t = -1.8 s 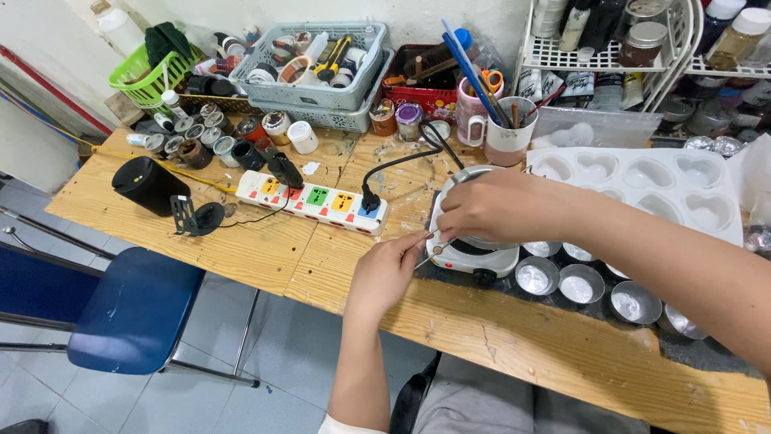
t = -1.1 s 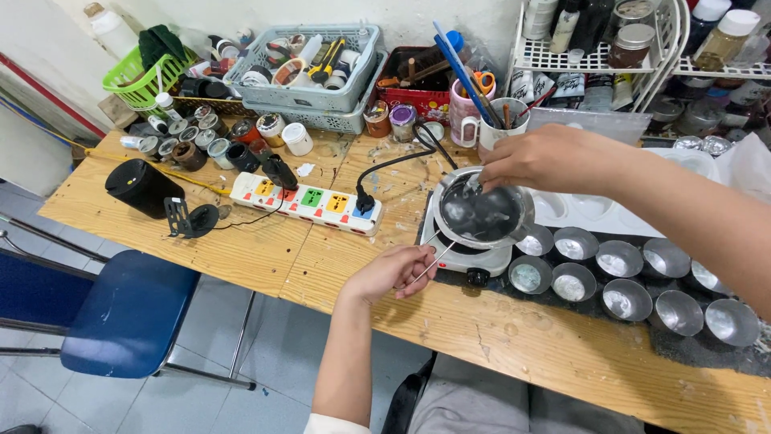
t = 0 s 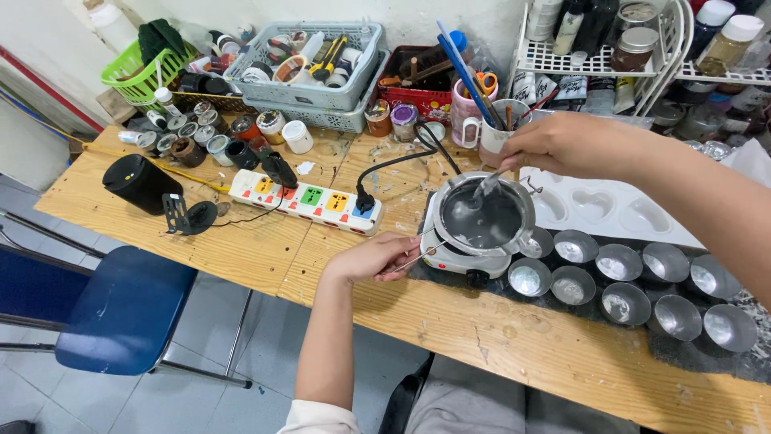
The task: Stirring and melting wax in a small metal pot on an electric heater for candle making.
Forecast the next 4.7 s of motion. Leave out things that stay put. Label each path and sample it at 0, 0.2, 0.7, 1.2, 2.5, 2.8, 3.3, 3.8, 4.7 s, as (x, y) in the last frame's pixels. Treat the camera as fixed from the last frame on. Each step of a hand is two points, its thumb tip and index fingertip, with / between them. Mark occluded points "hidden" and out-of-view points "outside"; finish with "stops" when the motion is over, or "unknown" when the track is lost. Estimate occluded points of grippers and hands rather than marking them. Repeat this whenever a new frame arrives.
wax-coated metal spoon: (490, 182) (505, 181) (512, 214) (479, 179) (496, 187) (505, 207) (501, 219) (491, 190) (471, 204)
left hand: (416, 236)/(406, 265) (414, 234)/(402, 264) (420, 244)/(409, 272) (407, 235)/(397, 264) (407, 236)/(400, 260) (407, 238)/(403, 263) (421, 254)/(426, 278) (444, 270)/(467, 282) (445, 268)/(480, 283)
right hand: (510, 170)/(503, 161) (528, 160)/(525, 153) (531, 206)/(531, 202) (497, 157)/(492, 151) (525, 174)/(517, 166) (534, 187)/(543, 194) (520, 206)/(523, 214) (488, 155)/(503, 161) (475, 178)/(478, 180)

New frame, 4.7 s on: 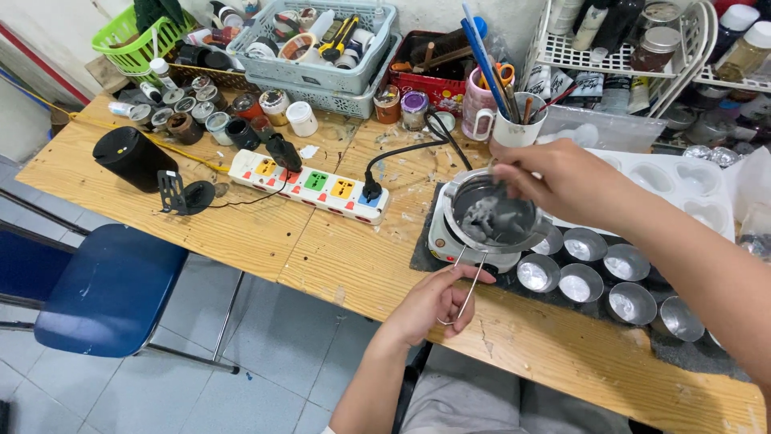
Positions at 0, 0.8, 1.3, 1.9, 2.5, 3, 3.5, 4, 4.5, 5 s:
wax-coated metal spoon: (490, 201) (521, 196) (537, 200) (539, 211) (524, 206) (525, 205) (525, 203) (523, 216) (523, 210) (525, 199)
left hand: (458, 265)/(491, 281) (468, 266)/(497, 294) (478, 267)/(509, 295) stops
right hand: (497, 174)/(498, 177) (558, 187)/(558, 185) (552, 213)/(561, 204) (556, 219)/(567, 226) (562, 193)/(549, 203) (572, 193)/(554, 204) (544, 218)/(546, 214) (563, 194)/(545, 207) (555, 194)/(541, 202) (547, 190)/(537, 201)

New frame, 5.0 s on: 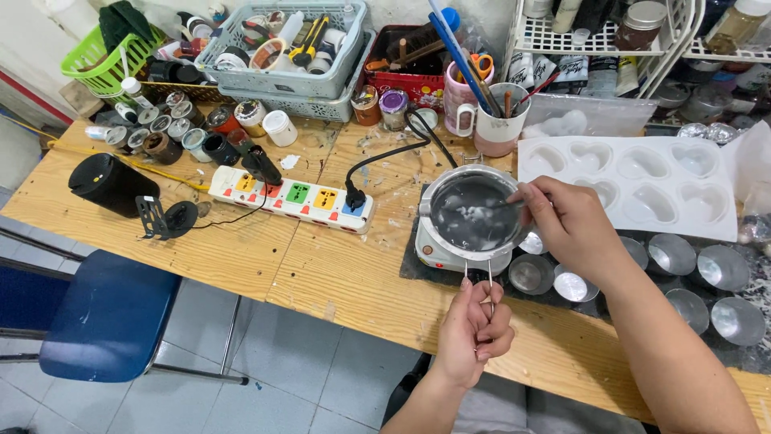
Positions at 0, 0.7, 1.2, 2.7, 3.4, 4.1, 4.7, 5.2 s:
wax-coated metal spoon: (504, 203) (518, 200) (518, 205) (504, 214) (495, 242) (511, 219) (516, 211) (516, 211)
right hand: (525, 191)/(516, 203) (544, 178)/(537, 187) (543, 181)/(537, 191) (520, 227)/(525, 215) (512, 245)/(509, 232) (535, 216)/(535, 214) (546, 200)/(547, 199) (547, 202)/(548, 202)

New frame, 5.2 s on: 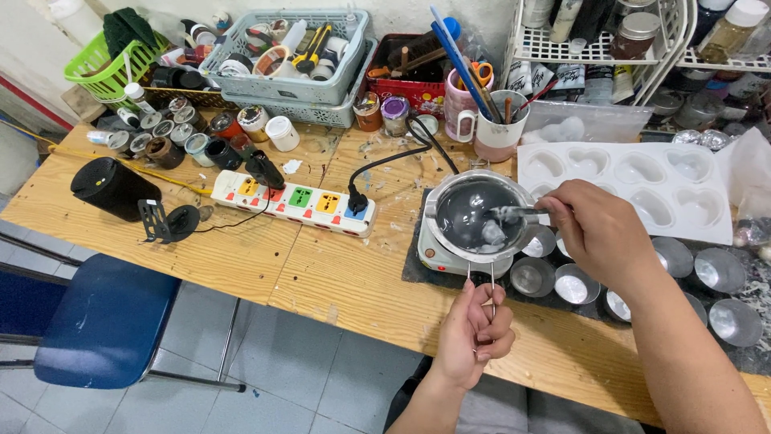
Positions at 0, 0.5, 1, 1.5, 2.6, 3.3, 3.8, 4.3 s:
wax-coated metal spoon: (517, 212) (507, 221) (504, 225) (503, 218) (515, 223) (512, 225) (509, 216) (508, 231)
right hand: (547, 203)/(548, 203) (537, 215)/(533, 217) (537, 217)/(530, 218) (529, 218)/(520, 217) (563, 213)/(553, 217) (556, 216)/(550, 221) (529, 222)/(534, 218) (543, 221)/(539, 224)

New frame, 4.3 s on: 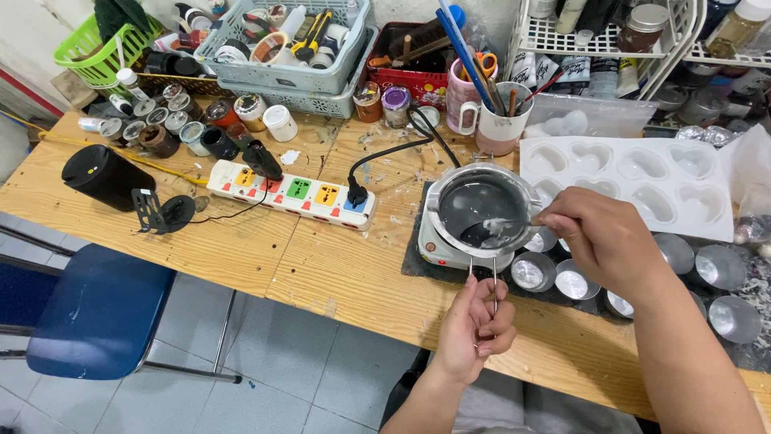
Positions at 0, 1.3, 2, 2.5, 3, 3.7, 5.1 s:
wax-coated metal spoon: (511, 225) (504, 218) (518, 210) (528, 192) (518, 213) (515, 210) (511, 216)
right hand: (547, 216)/(543, 219) (519, 227)/(526, 222) (542, 188)/(535, 203) (585, 164)/(560, 184) (538, 207)/(543, 207) (564, 176)/(542, 197) (556, 187)/(536, 205)

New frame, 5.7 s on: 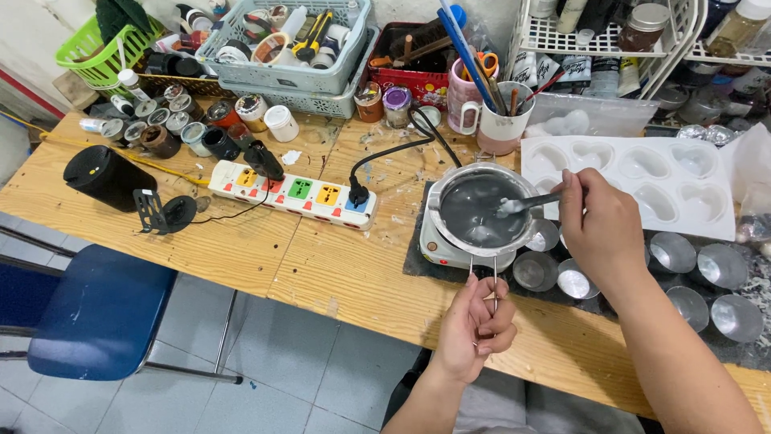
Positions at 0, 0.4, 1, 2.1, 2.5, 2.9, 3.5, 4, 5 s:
wax-coated metal spoon: (528, 203) (523, 202) (523, 219) (538, 198) (528, 218) (533, 198) (528, 208) (529, 206) (521, 217)
right hand: (564, 178)/(566, 194) (555, 183)/(556, 199) (564, 197)/(546, 214) (590, 183)/(577, 196) (558, 194)/(554, 208) (589, 175)/(572, 192) (575, 180)/(555, 199) (554, 190)/(549, 200) (556, 194)/(545, 208)

